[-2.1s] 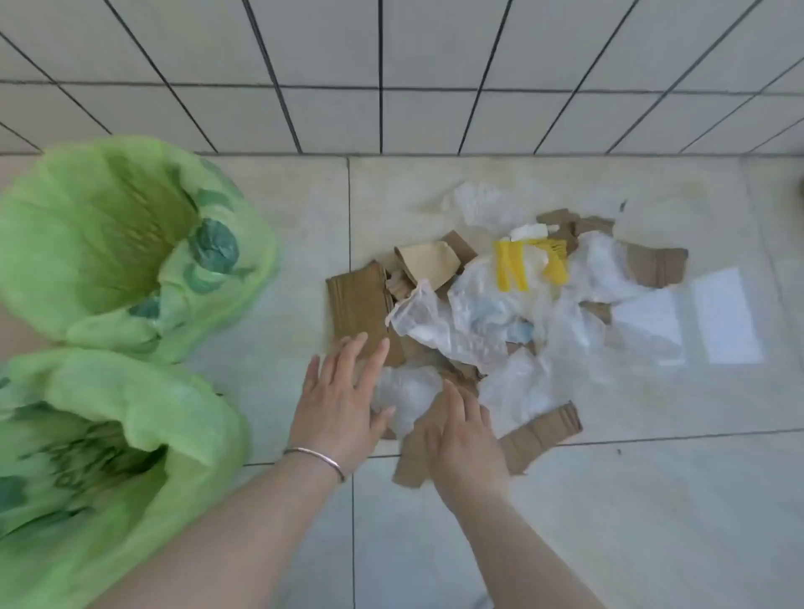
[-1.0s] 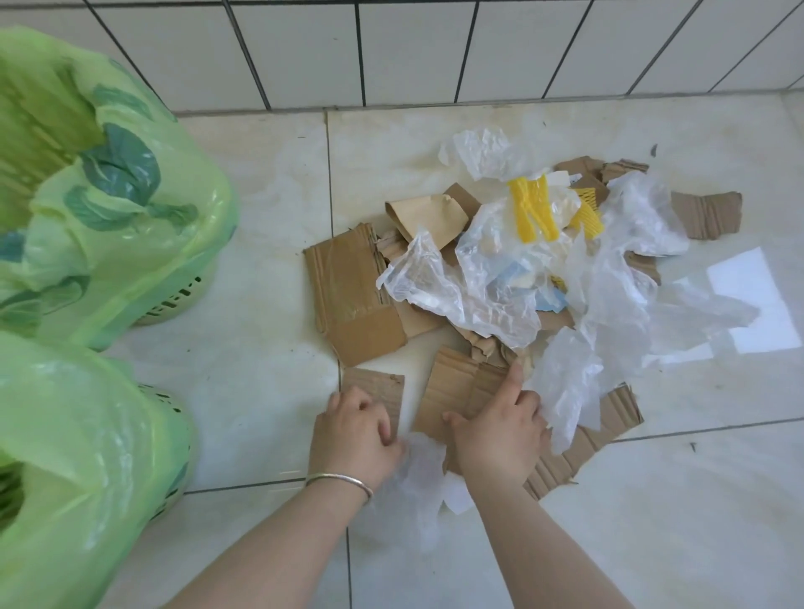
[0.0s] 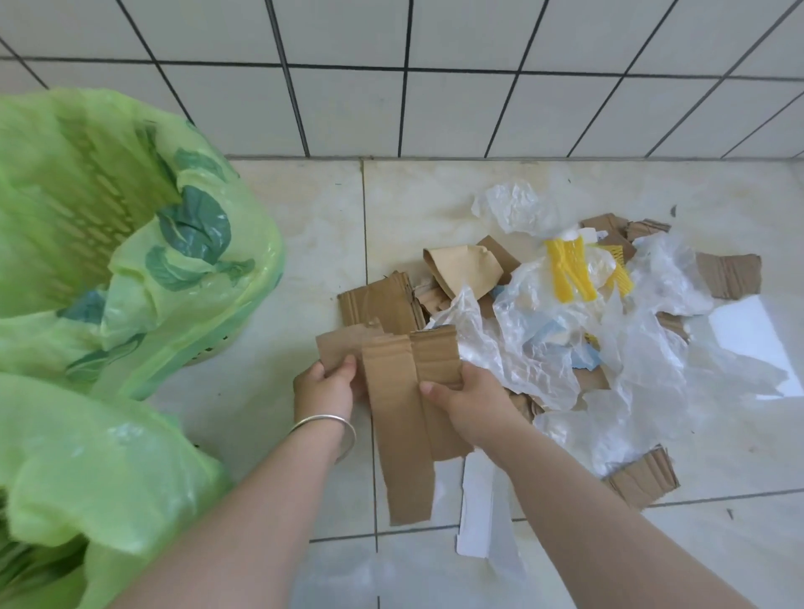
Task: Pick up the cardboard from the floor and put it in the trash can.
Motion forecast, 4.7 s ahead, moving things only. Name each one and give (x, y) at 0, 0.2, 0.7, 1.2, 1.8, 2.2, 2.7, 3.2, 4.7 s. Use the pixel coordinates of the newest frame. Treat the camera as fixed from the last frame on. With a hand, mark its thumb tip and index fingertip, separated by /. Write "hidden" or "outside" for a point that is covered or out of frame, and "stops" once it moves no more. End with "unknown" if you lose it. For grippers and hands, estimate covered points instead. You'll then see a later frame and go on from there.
L-shaped cardboard piece: (408, 408) (421, 377) (403, 432) (447, 541) (491, 513) (490, 538) hidden outside hidden
small square cardboard piece: (345, 349) (359, 342) (347, 375) (397, 508) (438, 491) (423, 505) hidden outside hidden
taped cardboard panel: (379, 305) (376, 303) (368, 330) (400, 459) (435, 438) (426, 445) hidden outside hidden
long cardboard strip: (638, 481) (638, 481) (638, 481) (638, 481) (638, 481) (638, 481) hidden hidden (629, 515)
left hand: (354, 357)/(358, 364) (368, 342)/(368, 353) (355, 379)/(332, 360) (423, 518)/(410, 518) (442, 490)/(428, 490) (427, 504)/(401, 479) unknown
right hand: (423, 380)/(423, 372) (434, 350)/(433, 343) (416, 396)/(427, 376) (461, 514)/(480, 506) (506, 482)/(531, 465) (507, 501)/(517, 489) unknown

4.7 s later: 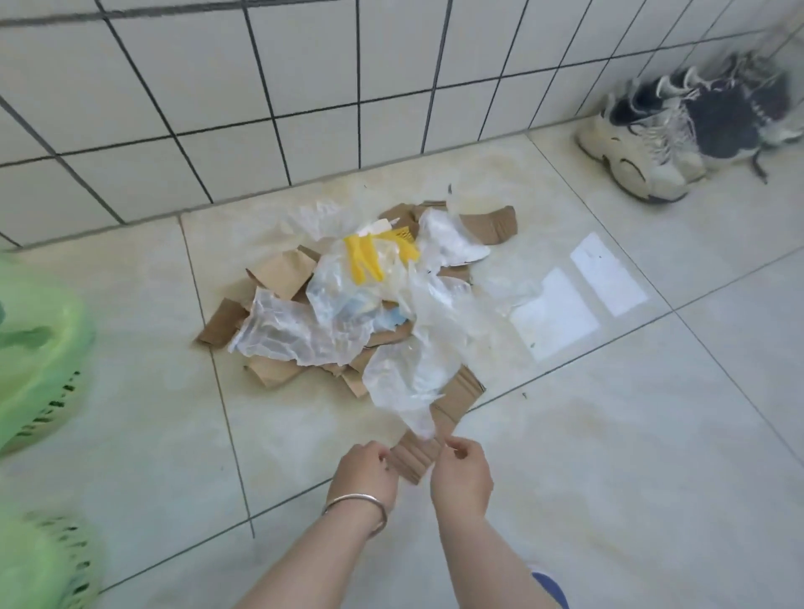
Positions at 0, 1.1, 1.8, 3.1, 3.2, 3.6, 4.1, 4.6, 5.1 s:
long cardboard strip: (437, 423) (469, 370) (385, 363) (368, 371) (367, 375) (351, 417) (393, 412) (366, 402) (343, 443)
cardboard with torn white label: hidden hidden (285, 337) (296, 342) (295, 335) (287, 336) (282, 370) (254, 391) (295, 366)
crumpled clear plastic bag: (291, 333) (291, 333) (281, 308) (375, 323) stops
left hand: (387, 460)/(389, 447) (366, 409)/(383, 406) (308, 344)/(294, 296) (311, 350)/(312, 354) (315, 352)/(315, 354) (306, 361)/(301, 374) (276, 389)/(282, 387) (251, 412)/(255, 402) (294, 389)/(298, 382)
right hand: (452, 451)/(446, 437) (477, 339)/(468, 361) (387, 337)/(382, 358) (363, 343)/(356, 349) (360, 346)/(352, 350) (334, 381)/(332, 394) (378, 388)/(386, 373) (357, 383)/(348, 390) (349, 368)/(359, 378)

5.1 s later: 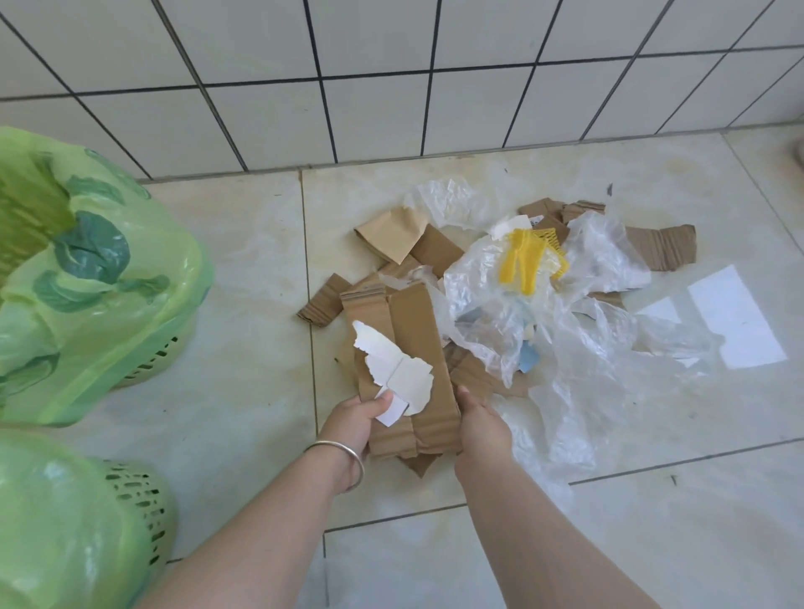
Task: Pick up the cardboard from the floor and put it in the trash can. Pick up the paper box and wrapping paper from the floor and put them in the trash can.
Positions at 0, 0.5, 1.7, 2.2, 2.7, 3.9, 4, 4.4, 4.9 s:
long cardboard strip: (425, 462) (453, 491) outside outside outside hidden hidden hidden hidden
cardboard with torn white label: (400, 370) (412, 378) hidden outside outside hidden hidden hidden hidden
left hand: (393, 397)/(401, 391) (395, 401)/(407, 397) outside outside outside (430, 325)/(444, 315) (419, 317)/(426, 299) (459, 304)/(470, 293) (500, 292)/(455, 252)
right hand: (457, 385)/(461, 396) (461, 433)/(482, 451) outside outside outside (508, 349)/(485, 341) (498, 360)/(480, 344) (495, 334)/(493, 319) (547, 280)/(569, 237)

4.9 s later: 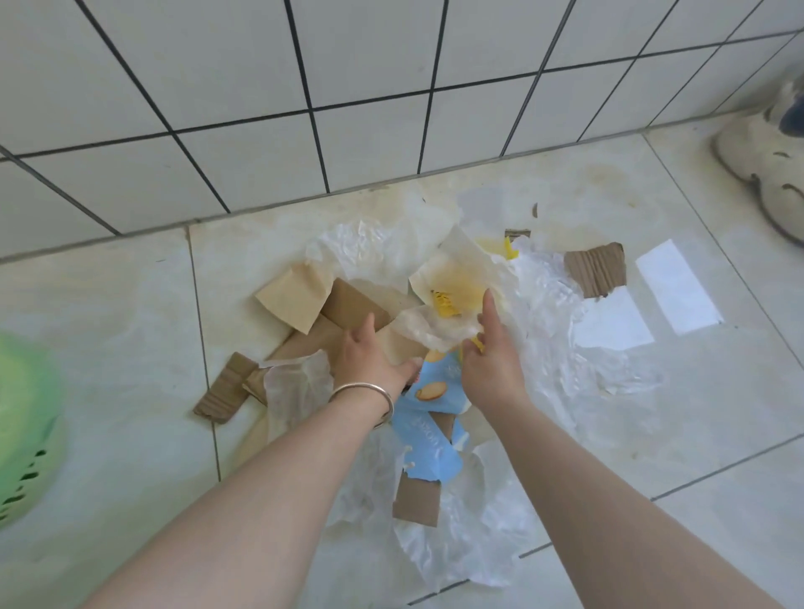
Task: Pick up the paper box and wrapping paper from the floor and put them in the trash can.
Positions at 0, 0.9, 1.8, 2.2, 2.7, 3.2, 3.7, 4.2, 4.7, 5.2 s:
large blue printed paper box piece: (430, 383) (422, 394) (411, 494) (399, 516) (380, 498) (157, 587) hidden outside outside hidden
left hand: (420, 357)/(370, 310) (412, 379)/(395, 370) (349, 500)/(322, 466) (358, 522)/(321, 511) (331, 476)/(325, 480) (35, 552)/(31, 595) unknown
right hand: (468, 338)/(488, 286) (440, 395)/(470, 381) (419, 479)/(424, 459) (408, 489)/(416, 474) (392, 474)/(397, 451) (171, 523)/(195, 470) unknown

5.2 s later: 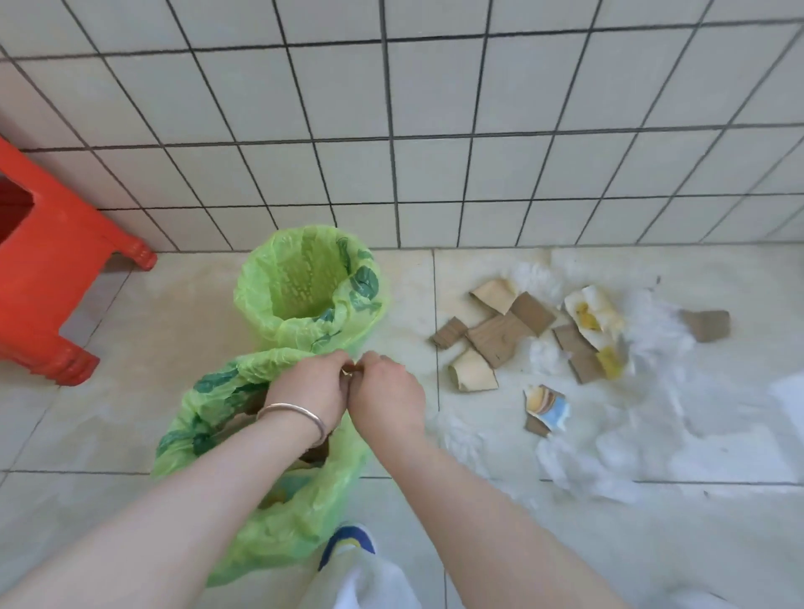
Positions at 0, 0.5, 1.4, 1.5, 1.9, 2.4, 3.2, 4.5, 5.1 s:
small blue printed paper box piece: (545, 409) (545, 409) (530, 409) (531, 400) (528, 300) (496, 300) (547, 318) (422, 281) (252, 430)
flattened tan paper cup: (472, 370) (472, 370) (482, 378) (482, 370) (468, 332) (475, 333) (505, 313) (347, 288) (172, 441)
folded tan paper cup: (495, 294) (495, 294) (495, 294) (495, 294) (495, 294) (485, 290) (543, 300) (400, 242) (236, 402)
wide cardboard piece with flap: (509, 330) (509, 330) (509, 330) (509, 330) (509, 330) (509, 330) (515, 314) (406, 274) (228, 374)
left hand: (346, 365)/(353, 363) (533, 374)/(543, 374) (485, 380)/(455, 369) (485, 367)/(473, 370) (467, 327)/(456, 334) (466, 332)/(455, 333) (501, 304)/(493, 311) (345, 264)/(351, 266) (206, 452)/(182, 407)
right hand: (361, 369)/(362, 369) (548, 374)/(538, 376) (528, 402)/(542, 403) (529, 392)/(537, 397) (527, 290)/(530, 300) (500, 292)/(503, 297) (546, 307)/(548, 316) (413, 274)/(418, 262) (255, 421)/(262, 382)

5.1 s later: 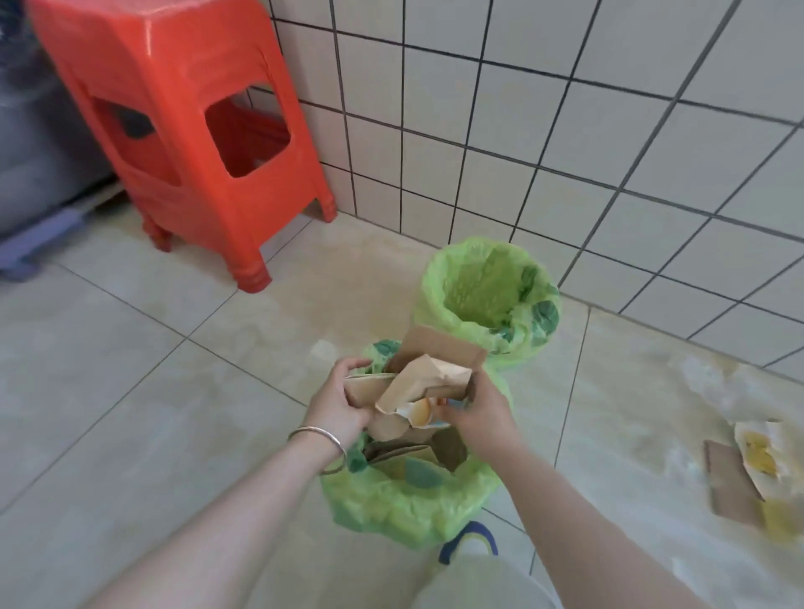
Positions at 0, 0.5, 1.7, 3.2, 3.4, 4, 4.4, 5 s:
small blue printed paper box piece: (421, 409) (430, 450) hidden hidden hidden hidden hidden hidden
flattened tan paper cup: (368, 389) (384, 398) hidden hidden hidden hidden hidden hidden
folded tan paper cup: (421, 379) (419, 426) hidden hidden hidden hidden hidden hidden
wide cardboard piece with flap: (433, 354) (422, 391) hidden hidden hidden hidden hidden hidden
yellow foam net with white wrapper: (764, 461) (764, 461) (764, 461) (758, 465) (752, 467) (751, 471) (726, 458) (726, 458)
left hand: (381, 410)/(376, 363) (382, 418)/(379, 415) (762, 499)/(753, 490) (751, 496)/(768, 486) (774, 488)/(789, 476) (783, 495)/outside outside outside
right hand: (431, 404)/(445, 371) (443, 432)/(454, 418) (793, 501)/(771, 486) outside/(795, 503) outside outside outside outside

